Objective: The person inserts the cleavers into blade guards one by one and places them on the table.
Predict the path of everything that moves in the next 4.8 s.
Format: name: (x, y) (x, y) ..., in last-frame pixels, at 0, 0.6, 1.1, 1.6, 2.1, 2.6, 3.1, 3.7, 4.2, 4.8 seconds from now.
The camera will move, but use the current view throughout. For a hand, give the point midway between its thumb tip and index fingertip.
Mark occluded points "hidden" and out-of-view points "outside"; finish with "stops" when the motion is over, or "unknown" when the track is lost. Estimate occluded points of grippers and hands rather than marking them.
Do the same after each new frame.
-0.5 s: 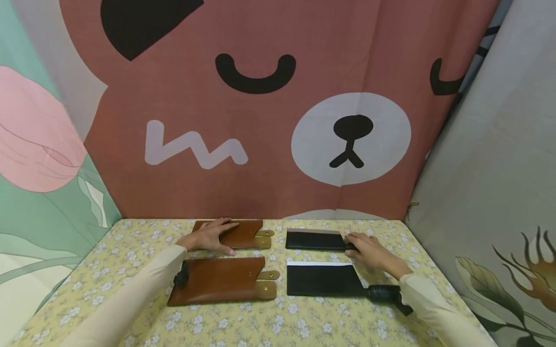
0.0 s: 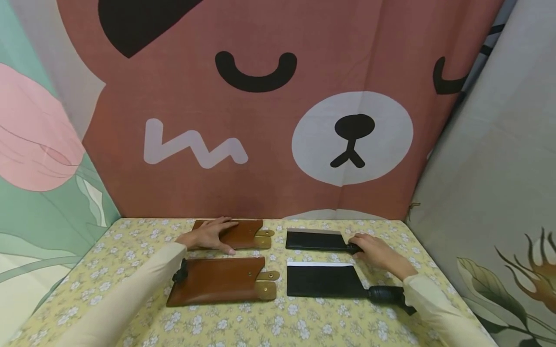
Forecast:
black cleaver: (332, 241) (332, 241) (328, 240) (320, 236) (315, 237) (306, 237) (298, 236) (297, 236) (290, 236) (289, 237)
right hand: (352, 252) (353, 250) (350, 249) (342, 245) (335, 244) (326, 243) (318, 243) (316, 245) (310, 245) (309, 245)

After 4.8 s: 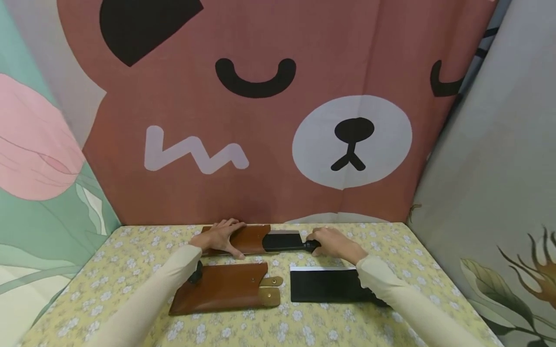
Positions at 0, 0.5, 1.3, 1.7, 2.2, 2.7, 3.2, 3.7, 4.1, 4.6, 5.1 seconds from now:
black cleaver: (291, 241) (290, 240) (280, 240) (278, 240) (277, 240) (273, 241) stops
right hand: (312, 248) (312, 249) (300, 251) (298, 250) (296, 250) (289, 251) (289, 252) (288, 250) (287, 247) (285, 246) (282, 249)

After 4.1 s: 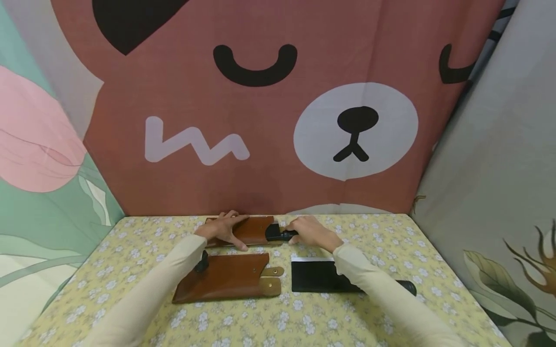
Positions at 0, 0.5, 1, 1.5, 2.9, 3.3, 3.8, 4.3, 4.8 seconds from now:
left hand: (250, 231) (251, 230) (252, 231) (251, 231) (253, 232) (253, 231) (250, 232) (251, 237) (251, 245)
right hand: (288, 239) (286, 238) (284, 241) (280, 240) (280, 242) (286, 235) (301, 237) (313, 240) (326, 248)

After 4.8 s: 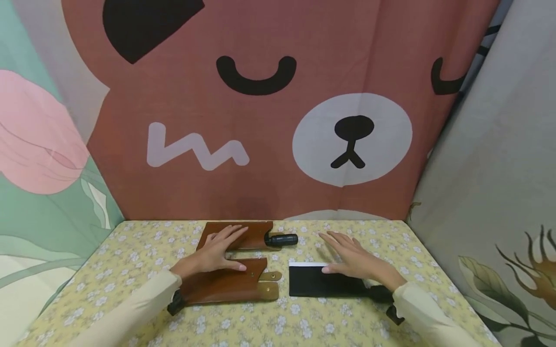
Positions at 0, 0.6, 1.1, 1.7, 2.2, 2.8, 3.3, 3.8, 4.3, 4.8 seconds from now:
black cleaver: (344, 284) (344, 284) (344, 284) (344, 284) (344, 281) (340, 279) (327, 271) (320, 268) stops
brown leather blade guard: (223, 281) (223, 281) (223, 281) (225, 280) (225, 280) (225, 279) (225, 276) (225, 273) stops
left hand: (249, 248) (248, 262) (247, 271) (246, 279) (246, 279) (247, 278) (247, 276) (247, 274) stops
right hand: (323, 251) (337, 267) (350, 279) (370, 298) (374, 300) (370, 293) (355, 286) (348, 283) stops

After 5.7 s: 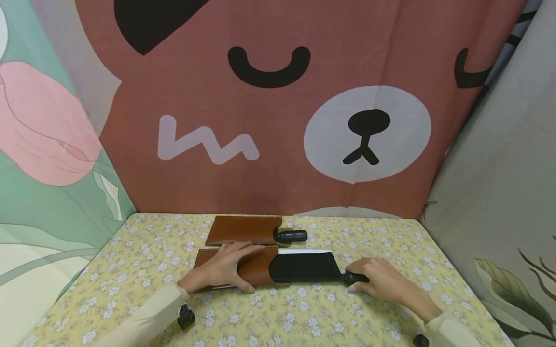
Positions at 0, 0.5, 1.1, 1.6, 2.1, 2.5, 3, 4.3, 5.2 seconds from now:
black cleaver: (321, 268) (318, 270) (310, 270) (304, 271) (305, 273) (300, 273) (296, 276) stops
brown leather blade guard: (237, 267) (239, 268) (243, 269) (244, 268) (245, 271) (249, 270) (254, 269) stops
right hand: (347, 282) (344, 286) (335, 286) (328, 286) (328, 288) (321, 287) (310, 287) (311, 286) (305, 286)

